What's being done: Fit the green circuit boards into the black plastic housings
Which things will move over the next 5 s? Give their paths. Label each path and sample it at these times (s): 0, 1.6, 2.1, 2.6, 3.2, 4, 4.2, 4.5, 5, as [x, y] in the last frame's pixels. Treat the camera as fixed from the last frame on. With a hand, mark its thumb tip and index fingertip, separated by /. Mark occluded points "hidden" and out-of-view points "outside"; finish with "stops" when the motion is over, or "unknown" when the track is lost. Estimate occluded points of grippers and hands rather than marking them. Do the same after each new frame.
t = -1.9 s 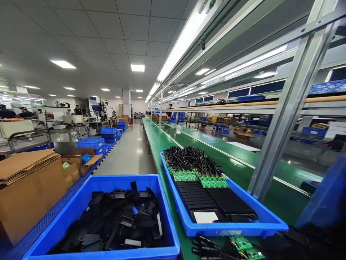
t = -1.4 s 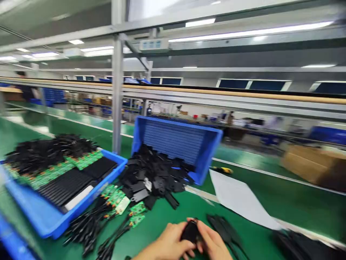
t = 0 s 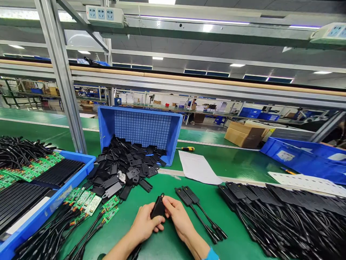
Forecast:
black housed module with cables: [158, 209] hidden [187, 198] stops
green circuit board with cables: [110, 214] hidden hidden hidden [148, 201] [150, 205] [148, 206] [148, 206] [149, 209]
black plastic housing base: hidden hidden hidden [149, 186] [149, 203] [150, 204] stops

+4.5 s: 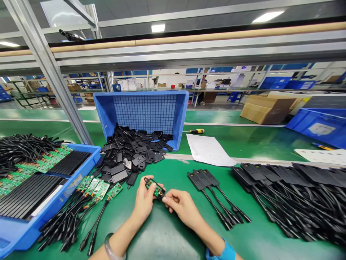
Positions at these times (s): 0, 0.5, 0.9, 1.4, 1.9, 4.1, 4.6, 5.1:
green circuit board with cables: [156, 189] [156, 191] [156, 189] [162, 196] stops
black plastic housing base: [155, 189] [155, 190] [155, 188] [161, 196] stops
left hand: [157, 182]/[153, 178] [157, 183]/[154, 180] [158, 183]/[155, 179] [167, 199]/[167, 203] [166, 201]/[169, 205] [169, 195]/[165, 195] [169, 196]/[164, 196] [167, 197]/[164, 197]
right hand: [162, 198]/[166, 205] [161, 198]/[164, 208] [161, 196]/[167, 206] [167, 194]/[163, 195] [166, 194]/[164, 198] unknown

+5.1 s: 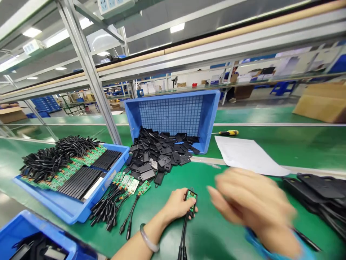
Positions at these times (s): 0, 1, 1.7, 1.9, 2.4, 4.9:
green circuit board with cables: [191, 199] [187, 191] [191, 189] hidden hidden hidden
black plastic housing base: [191, 199] [187, 191] [192, 190] [193, 192] [195, 194] [223, 187]
black plastic housing cover: hidden [180, 155] [196, 193] [195, 193] [195, 194] [223, 187]
left hand: [199, 200]/[194, 200] [200, 199]/[194, 194] [206, 212]/[200, 196] [208, 213]/[202, 196] [206, 206]/[203, 194] [189, 197]/[191, 186]
right hand: [205, 189]/[212, 194] [178, 155]/[175, 153] [200, 187]/[199, 183] [199, 188]/[200, 185] [200, 183]/[199, 192] unknown

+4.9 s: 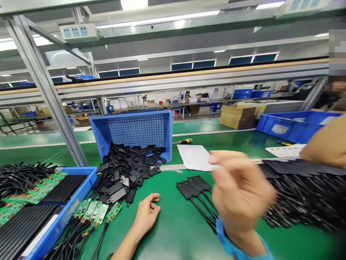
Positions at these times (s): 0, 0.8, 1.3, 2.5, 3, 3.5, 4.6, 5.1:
black housed module with cables: [191, 188] [185, 194] [243, 168] hidden hidden hidden hidden hidden
black housed module with cables: [197, 186] [191, 189] [255, 166] hidden hidden hidden hidden hidden
black housed module with cables: [204, 183] [204, 183] [204, 183] [227, 178] [227, 182] [227, 182] hidden hidden
black plastic housing base: [184, 191] [178, 196] [236, 169] hidden hidden hidden hidden hidden
black plastic housing cover: [184, 190] [178, 195] [236, 168] hidden hidden hidden hidden hidden
green circuit board with cables: [114, 211] [114, 211] [114, 211] [114, 211] [114, 211] [114, 211] hidden [148, 199]
left hand: [159, 208]/[161, 197] [159, 206]/[161, 196] [160, 205]/[161, 198] [160, 206]/[163, 205] [160, 206]/[164, 205] [160, 206]/[165, 205] [124, 206]/[129, 197] [139, 196]/[138, 192]

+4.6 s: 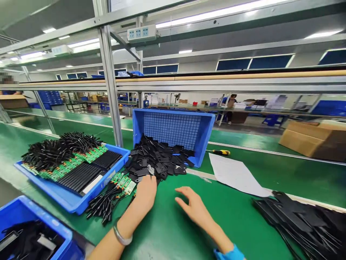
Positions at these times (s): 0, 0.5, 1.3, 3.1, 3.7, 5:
green circuit board with cables: hidden [174, 191] [175, 189] [180, 199] [176, 186] [175, 189]
black plastic housing base: hidden hidden [170, 189] [172, 197] [171, 187] [172, 191]
left hand: [150, 188]/[154, 183] [165, 185]/[164, 182] [177, 197]/[174, 184] [178, 194]/[178, 191] [178, 190]/[174, 182] [177, 187]/[175, 185]
right hand: [179, 198]/[175, 192] [174, 201]/[167, 200] [185, 197]/[179, 193] [184, 199]/[177, 197] [186, 198]/[179, 190] [181, 201]/[181, 199]

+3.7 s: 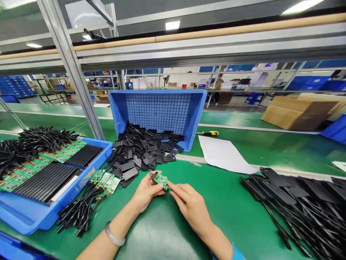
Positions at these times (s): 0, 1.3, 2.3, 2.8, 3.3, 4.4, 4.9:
black plastic housing base: [157, 180] [159, 184] [161, 186] [162, 187] [160, 183] stops
right hand: [173, 191]/[165, 182] [169, 194]/[168, 191] [170, 193]/[164, 186] [177, 189]/[168, 184] [173, 194]/[164, 184] [168, 193]/[171, 202] [167, 192]/[172, 202]

